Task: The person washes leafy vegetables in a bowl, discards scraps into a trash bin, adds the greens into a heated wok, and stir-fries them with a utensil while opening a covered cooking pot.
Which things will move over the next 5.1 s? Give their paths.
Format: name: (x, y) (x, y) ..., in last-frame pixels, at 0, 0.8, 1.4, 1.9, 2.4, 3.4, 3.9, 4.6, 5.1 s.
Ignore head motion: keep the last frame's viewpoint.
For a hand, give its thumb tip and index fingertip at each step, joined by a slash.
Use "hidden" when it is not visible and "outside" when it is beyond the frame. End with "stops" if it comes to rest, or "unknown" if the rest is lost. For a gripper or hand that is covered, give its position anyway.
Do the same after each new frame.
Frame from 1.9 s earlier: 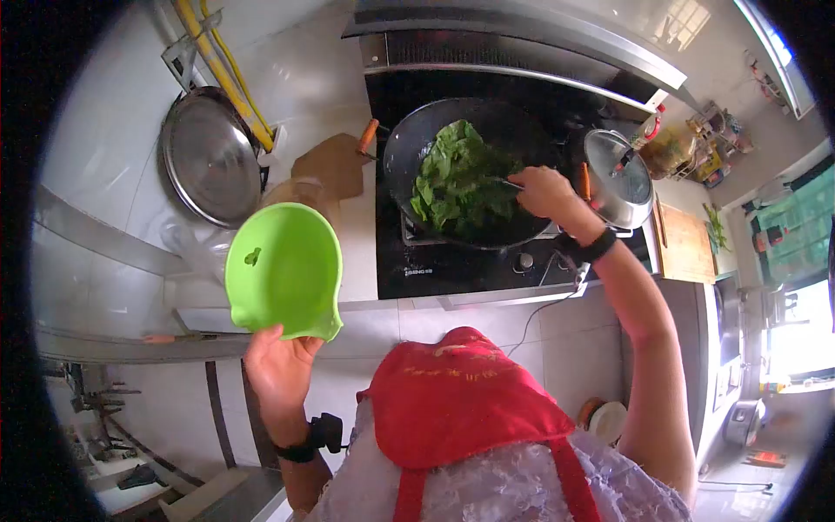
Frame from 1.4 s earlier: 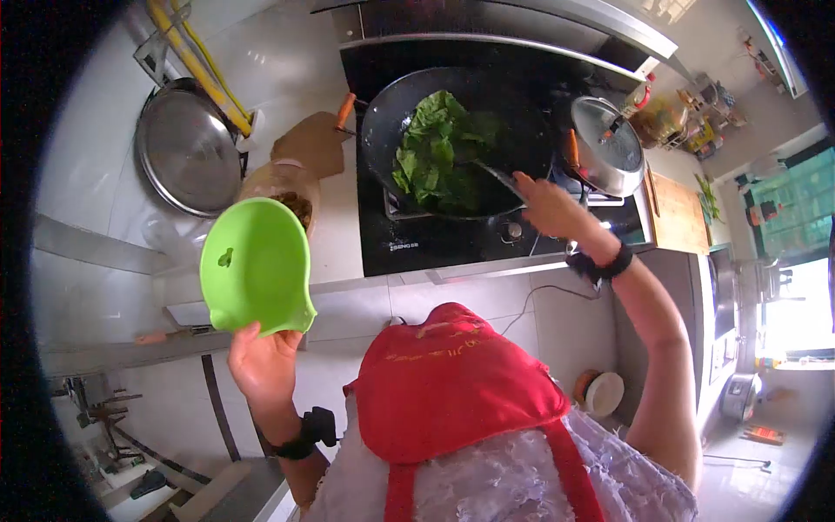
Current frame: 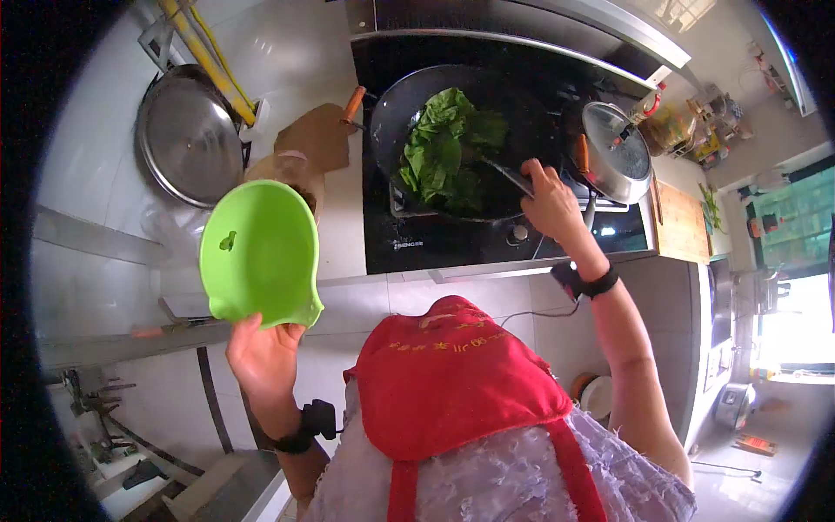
green plastic bowl: (260, 254) (323, 351) (382, 375) (380, 374) (371, 372) (289, 345) (255, 251) (265, 246) (275, 227)
metal spatula: (498, 170) (522, 170) hidden hidden hidden (490, 181) (508, 156) (479, 135) (512, 171)
pile of leafy greens: (450, 150) (450, 150) (450, 150) (450, 150) (450, 150) (450, 150) (450, 150) (452, 132) (472, 158)
round stove knob: (518, 234) (518, 234) (519, 237) (535, 225) (532, 230) (519, 234) stops
left hand: (251, 313)/(257, 276) (335, 392)/(328, 378) (397, 403)/(392, 397) (394, 404)/(391, 395) (386, 404)/(383, 394) (309, 393)/(302, 379) (247, 311)/(250, 279) (257, 310)/(257, 271) (265, 293)/(268, 251)
right hand: (527, 198)/(528, 170) (523, 240)/(536, 230) (512, 231)/(525, 225) (530, 220)/(535, 215) (528, 227)/(530, 219) (525, 218)/(519, 176) (549, 159)/(546, 151) (507, 150)/(498, 135) (540, 183)/(526, 171)

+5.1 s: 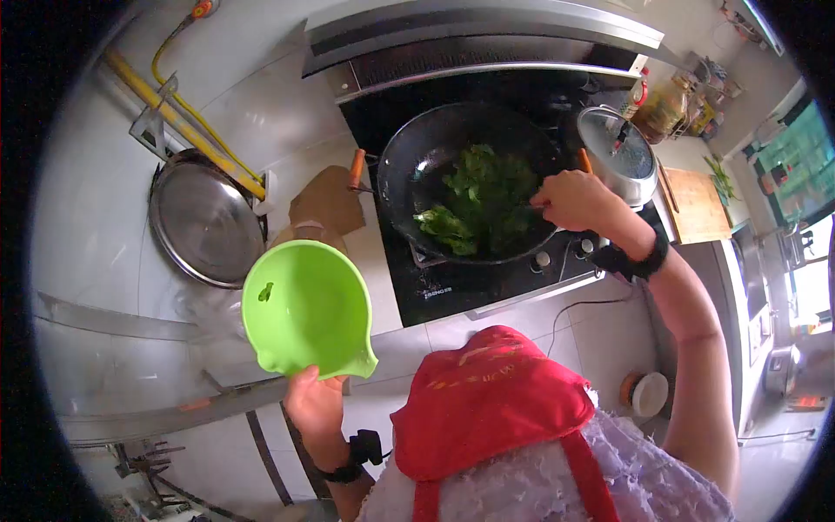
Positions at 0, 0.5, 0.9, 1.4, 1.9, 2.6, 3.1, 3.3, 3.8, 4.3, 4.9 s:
green plastic bowl: (307, 308) (306, 316) (305, 315) (307, 314) (300, 328) (307, 319) (311, 312) (315, 311) (306, 311) (270, 336) (282, 328)
metal spatula: (519, 209) (532, 211) (547, 183) (516, 192) (480, 180) (521, 210) (527, 203) (516, 224) (515, 211) (554, 208) (478, 189)
pile of leafy greens: (480, 198) (475, 199) (465, 190) (439, 205) (440, 166) (472, 188) (469, 194) (468, 191) (454, 200) (453, 202) (434, 182)
left hand: (308, 370)/(304, 330) (307, 377)/(303, 338) (308, 378)/(302, 338) (310, 379)/(303, 339) (307, 393)/(294, 350) (311, 384)/(302, 342) (313, 375)/(307, 331) (309, 374)/(307, 331) (303, 367)/(302, 329) (270, 388)/(271, 354) (280, 380)/(283, 343)
right hand: (549, 214)/(533, 204) (570, 216)/(556, 206) (590, 184)/(579, 177) (569, 205)/(550, 190) (519, 198)/(506, 180) (550, 217)/(535, 208) (552, 215)/(541, 204) (549, 240)/(533, 226) (549, 221)/(537, 208) (589, 206)/(577, 194) (509, 199)/(495, 191)

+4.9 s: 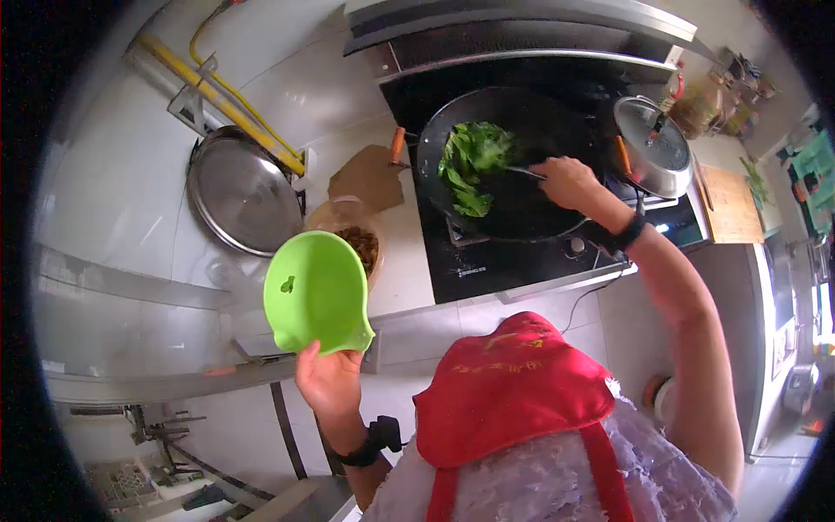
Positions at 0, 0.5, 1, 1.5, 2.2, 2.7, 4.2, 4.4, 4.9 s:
green plastic bowl: (316, 292) (300, 295) (256, 319) (280, 305) (287, 293) (290, 294) (302, 279) (308, 282) (322, 273)
metal spatula: (515, 170) (549, 191) (547, 174) (527, 165) (551, 187) (543, 169) (527, 169) (518, 171) (528, 156)
pile of leafy greens: (472, 163) (486, 171) (489, 175) (496, 173) (507, 186) (515, 166) (478, 168) (476, 157) (493, 172)
left hand: (309, 343)/(315, 308) (298, 343)/(301, 312) (257, 358)/(262, 332) (272, 344)/(282, 319) (275, 335)/(284, 310) (276, 338)/(287, 311) (286, 324)/(302, 299) (289, 326)/(305, 299) (302, 317)/(316, 291)
right hand: (545, 181)/(531, 173) (575, 189)/(567, 182) (564, 181)/(562, 171) (550, 180)/(546, 171) (584, 192)/(576, 180) (578, 183)/(572, 171) (555, 180)/(551, 169) (539, 184)/(534, 179) (557, 169)/(551, 165)

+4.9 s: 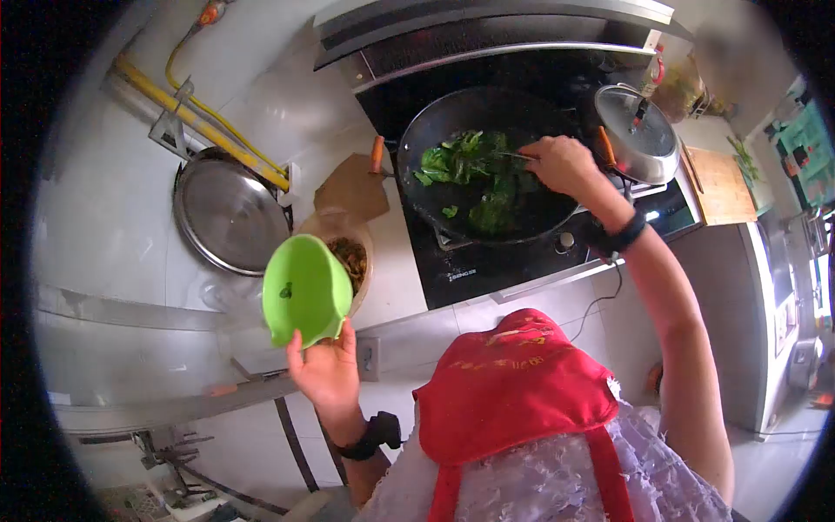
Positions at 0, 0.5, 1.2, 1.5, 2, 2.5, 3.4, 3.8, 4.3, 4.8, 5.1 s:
green plastic bowl: (307, 291) (400, 285) (441, 308) (505, 327) (674, 314) (759, 263) (777, 194) (774, 186) stops
metal spatula: (509, 154) (535, 190) (510, 203) (519, 216) (519, 216) hidden hidden hidden hidden hidden hidden
left hand: (293, 335)/(305, 307) (388, 313)/(395, 299) (413, 332)/(418, 315) (471, 336)/(479, 321) (652, 314)/(652, 309) (744, 272)/(743, 270) (752, 201)/(736, 187) (754, 197)/(738, 187) (752, 193)/(740, 186) stops
right hand: (538, 165)/(532, 162) (560, 196)/(554, 190) (535, 243)/(529, 207) (585, 298)/(589, 264) (713, 364)/(716, 349) (761, 292)/(752, 298) (775, 199)/(772, 200) (761, 172)/(762, 169) (750, 160)/(750, 162) (750, 157)/(751, 154) (744, 158)/(748, 153)

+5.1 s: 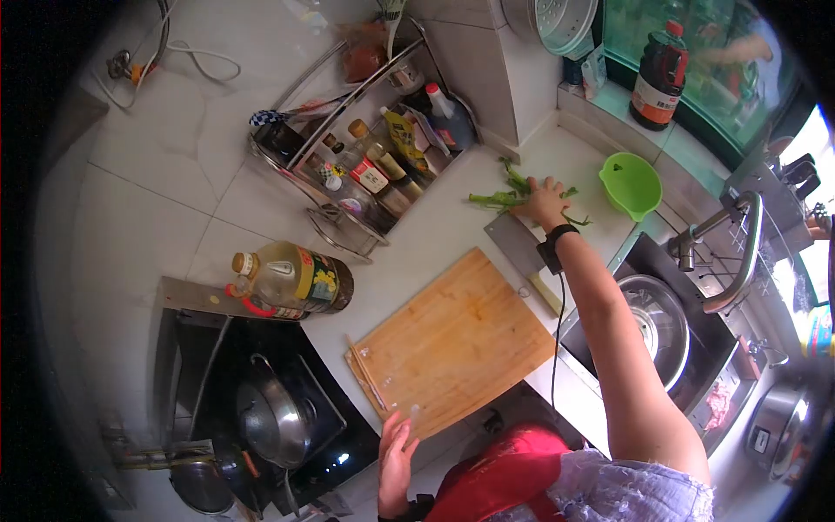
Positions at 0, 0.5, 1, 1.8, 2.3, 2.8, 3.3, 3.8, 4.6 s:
bunch of green vegetable stems: (524, 196) (552, 185) (624, 443) (564, 495) (578, 473) stops
single green vegetable stalk: hidden hidden hidden hidden hidden (559, 500) (546, 479) (558, 495) hidden
left hand: (403, 429)/(399, 414) (403, 437)/(399, 418) (431, 472)/(441, 448) (547, 518)/(547, 508) (549, 517)/(546, 506) outside/(551, 518) (497, 488)/(494, 485) (515, 507)/(514, 502) outside
right hand: (518, 210)/(531, 184) (541, 193)/(548, 187) (613, 462)/(609, 454) (564, 497)/(560, 499) (583, 481)/(587, 478) (543, 520)/(541, 520) (539, 477)/(545, 474) (540, 504)/(551, 499) outside

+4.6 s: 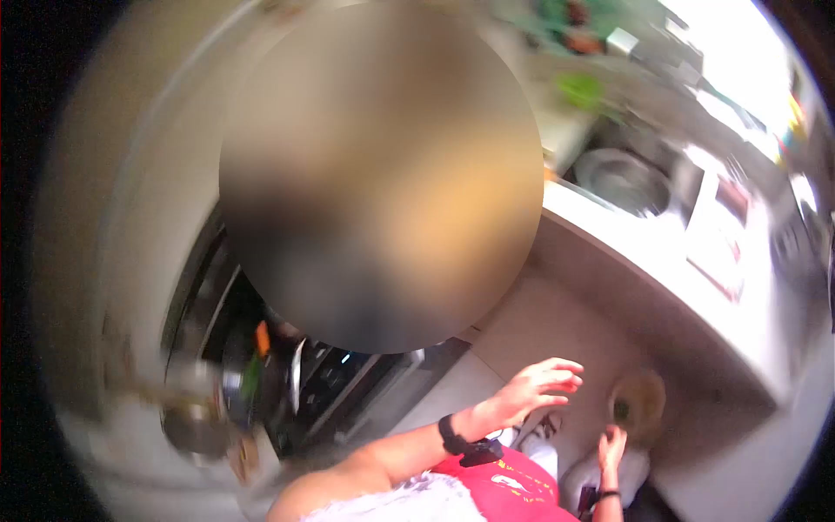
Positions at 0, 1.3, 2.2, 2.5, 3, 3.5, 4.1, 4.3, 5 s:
steel and glass pot lid: (307, 288) (307, 288) (307, 288) (309, 287) (310, 290) (295, 282) (284, 271) (279, 276) (265, 289)
left hand: (564, 376)/(578, 373) (243, 402)/(251, 393) (263, 294)/(248, 295) (276, 281)/(275, 284) (281, 274)/(281, 275) (268, 265)/(268, 267) (253, 264)/(256, 265) (240, 271)/(247, 272) (227, 287)/(235, 290)
right hand: (603, 437)/(609, 430) (398, 266)/(405, 265) (422, 248)/(429, 251) (429, 249)/(434, 252) (411, 248)/(414, 249) (439, 250)/(444, 252) (452, 255)/(455, 257) (456, 256)/(458, 258) (428, 250)/(430, 251)

